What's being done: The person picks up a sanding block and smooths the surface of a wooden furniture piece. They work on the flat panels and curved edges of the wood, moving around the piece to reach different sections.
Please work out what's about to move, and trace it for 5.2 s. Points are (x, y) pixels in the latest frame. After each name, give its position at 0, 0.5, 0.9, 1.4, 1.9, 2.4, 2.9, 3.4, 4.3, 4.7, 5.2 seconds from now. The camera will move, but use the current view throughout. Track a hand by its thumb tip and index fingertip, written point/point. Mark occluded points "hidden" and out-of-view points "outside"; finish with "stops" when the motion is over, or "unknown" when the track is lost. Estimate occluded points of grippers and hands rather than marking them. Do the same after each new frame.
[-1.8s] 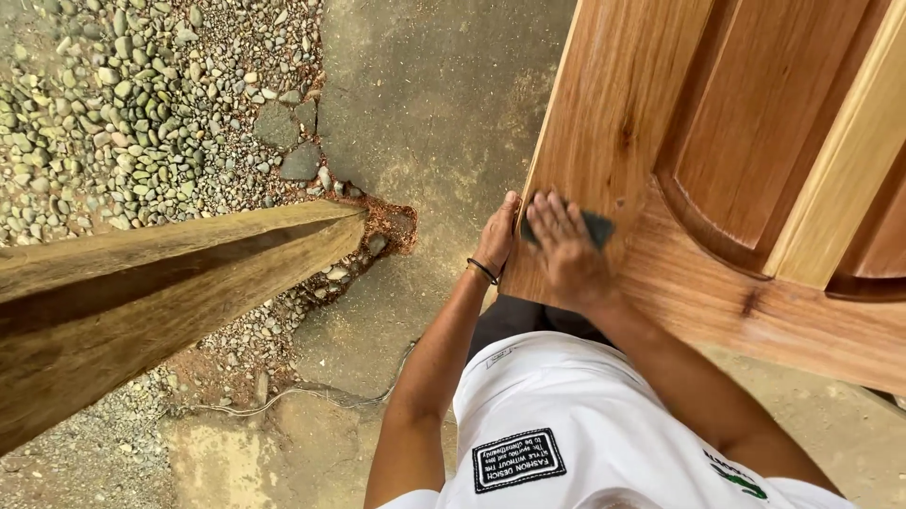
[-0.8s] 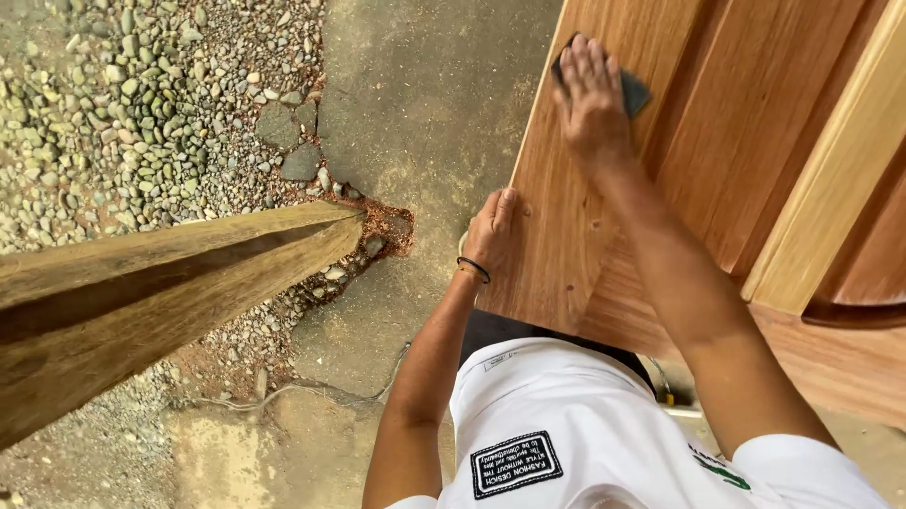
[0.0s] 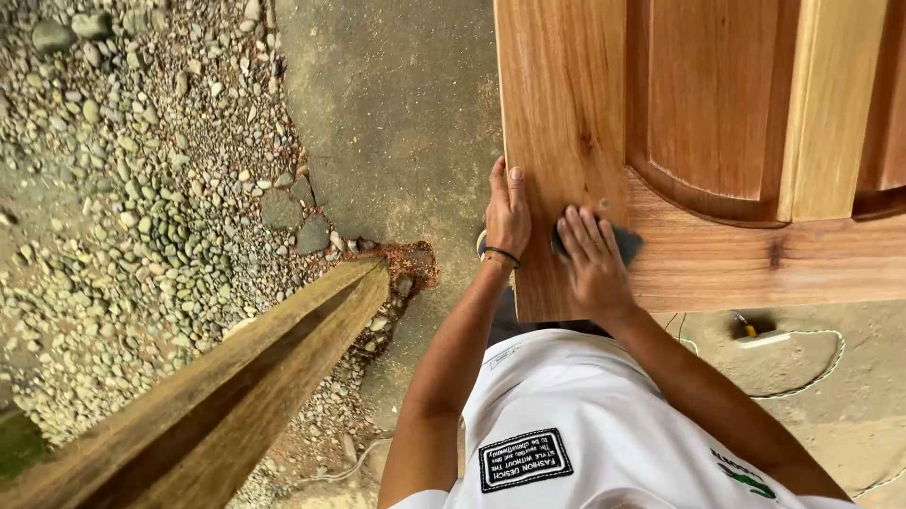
dark gray folded sandpaper: (612, 243) (634, 232) (642, 169) (648, 178) (658, 199) (670, 232) (681, 200) (661, 159) (703, 181) (745, 221) (730, 199)
left hand: (513, 168)/(503, 157) (518, 169)/(505, 155) (520, 167)/(502, 152) (520, 169)/(504, 151) (523, 168)/(505, 153) (526, 168)/(506, 155) (526, 163)/(510, 150) (539, 159)/(522, 147) (525, 166)/(509, 156) (535, 161)/(520, 147) (519, 164)/(509, 152)
right hand: (560, 257)/(560, 220) (577, 243)/(579, 204) (581, 169)/(591, 130) (582, 183)/(595, 142) (589, 198)/(606, 163) (615, 234)/(618, 201) (674, 201)/(662, 183) (667, 174)/(657, 187) (642, 189)/(639, 169) (745, 227)/(738, 218) (665, 210)/(658, 204)

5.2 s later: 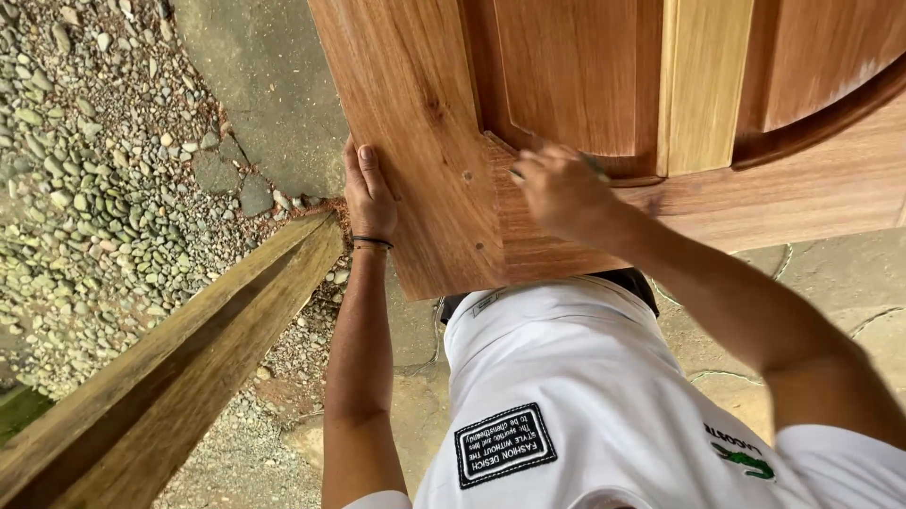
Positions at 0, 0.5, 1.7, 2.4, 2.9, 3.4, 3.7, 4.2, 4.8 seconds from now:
dark gray folded sandpaper: (590, 165) (565, 160) (596, 182) (629, 140) (587, 190) (598, 193) (587, 217) (558, 166) (525, 146)
left hand: (360, 147)/(357, 129) (367, 148)/(362, 128) (361, 151)/(357, 131) (367, 151)/(367, 130) (405, 161)/(378, 133) (577, 197)/(578, 166) (560, 202)/(564, 181) (408, 193)/(379, 179) (406, 185)/(371, 174)
right hand: (525, 182)/(520, 175) (504, 180)/(500, 157) (622, 187)/(633, 213) (623, 157)/(614, 155) (607, 212)/(583, 183) (600, 192)/(592, 164) (548, 189)/(550, 163) (552, 176)/(552, 165) (513, 149)/(513, 151)

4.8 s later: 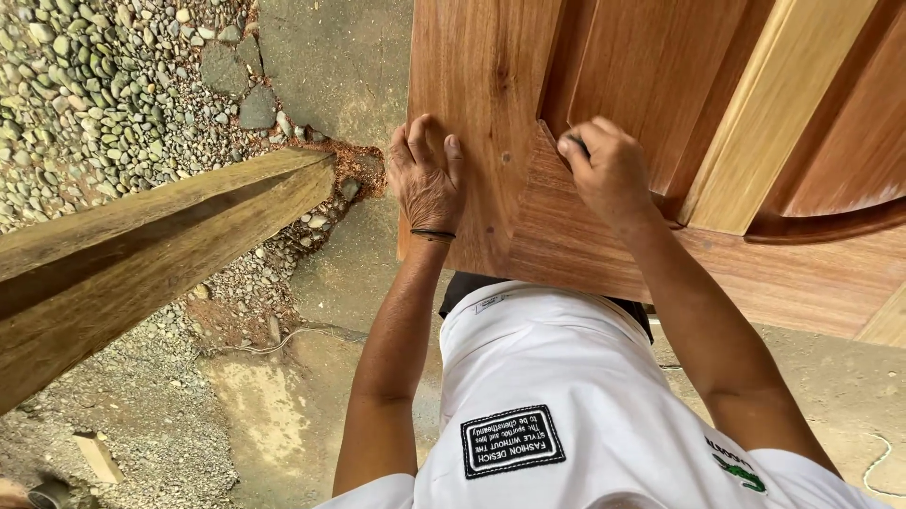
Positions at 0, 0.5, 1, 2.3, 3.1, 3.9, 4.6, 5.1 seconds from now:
dark gray folded sandpaper: (578, 146) (588, 165) (578, 152) (571, 169) (595, 201) (587, 187) (568, 157) (575, 162)
right hand: (565, 145)/(564, 146) (576, 159)/(573, 160) (563, 149)/(561, 153) (550, 129)/(555, 134) (573, 161)/(574, 165) (564, 148)/(563, 154) (543, 118)/(543, 118) (545, 122)/(542, 122)

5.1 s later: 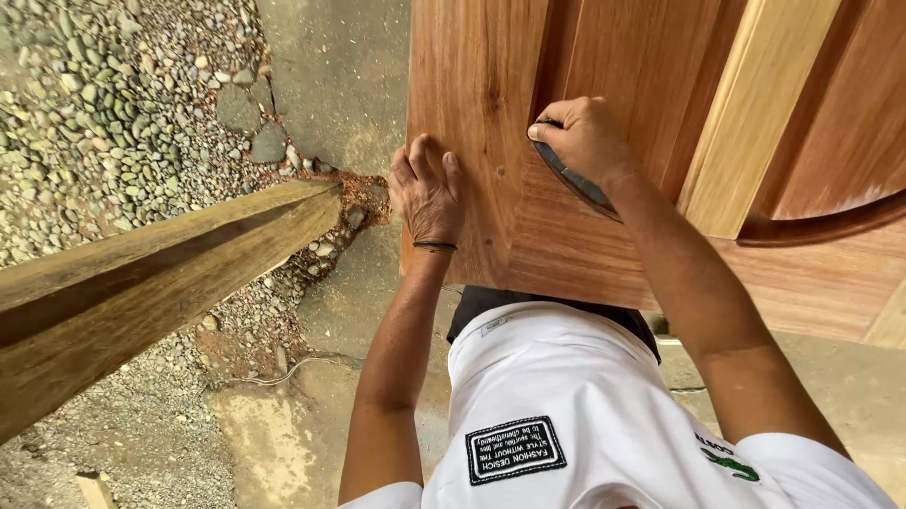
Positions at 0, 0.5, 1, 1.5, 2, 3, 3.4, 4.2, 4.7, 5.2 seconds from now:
dark gray folded sandpaper: (565, 168) (564, 171) (566, 151) (577, 192) (606, 203) (610, 202) (607, 202) (637, 214) (678, 231) (690, 214)
left hand: (450, 157)/(420, 135) (446, 156)/(418, 139) (448, 157)/(419, 137) (449, 156)/(420, 136) (449, 155)/(423, 135) (452, 155)/(425, 133) (453, 156)/(425, 134) (457, 152)/(432, 130) (457, 152)/(431, 131) (580, 181)/(584, 158)
right hand: (534, 132)/(532, 132) (527, 131)/(530, 133) (531, 116)/(531, 114) (549, 155)/(548, 155) (594, 194)/(601, 192) (597, 198)/(599, 199) (598, 197)/(599, 202) (630, 215)/(631, 214) (680, 231)/(692, 242) (698, 172)/(687, 164)

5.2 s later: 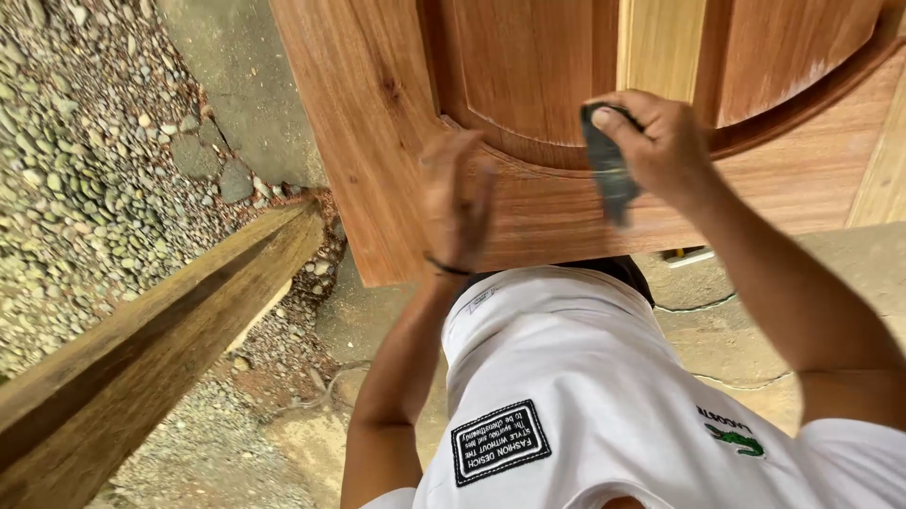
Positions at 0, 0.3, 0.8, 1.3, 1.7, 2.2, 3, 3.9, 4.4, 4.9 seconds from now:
dark gray folded sandpaper: (609, 164) (560, 143) (584, 179) (596, 184) (612, 169) (617, 172) (642, 177) (613, 174) (615, 173) hidden
left hand: (483, 164)/(481, 139) (564, 151)/(565, 143) (583, 196)/(593, 159) (579, 193)/(593, 180) (610, 178)/(618, 165) (614, 175)/(614, 173) (640, 176)/(643, 173) (585, 172)/(590, 183) (591, 167)/(596, 176) (528, 162)/(530, 170)
right hand: (602, 119)/(594, 113) (648, 160)/(642, 140) (720, 179)/(761, 150) (729, 179)/(767, 152) (735, 176)/(768, 152) (737, 171)/(769, 149) (737, 174)/(769, 150) (735, 170)/(767, 146) stops

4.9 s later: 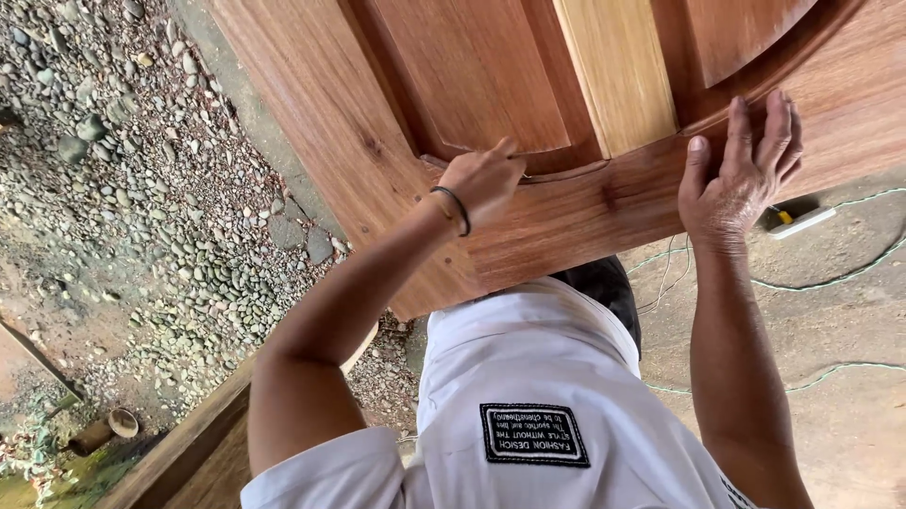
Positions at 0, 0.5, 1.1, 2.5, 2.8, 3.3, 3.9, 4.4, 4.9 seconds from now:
dark gray folded sandpaper: hidden hidden hidden hidden hidden hidden (467, 174) (503, 206) (475, 201)
left hand: (504, 178)/(509, 185) (473, 189)/(478, 181) (430, 187)/(441, 164) (444, 193)/(452, 173) (473, 205)/(484, 191) (434, 194)/(442, 177) (474, 136)/(469, 128) (480, 186)/(477, 180) (440, 203)/(442, 191)
right hand: (700, 134)/(734, 95) (701, 136)/(735, 98) (703, 138)/(736, 99) (704, 141)/(738, 102) (704, 140)/(737, 103) (708, 141)/(742, 101) (643, 140)/(645, 118) (505, 188)/(512, 165) (436, 200)/(447, 184)

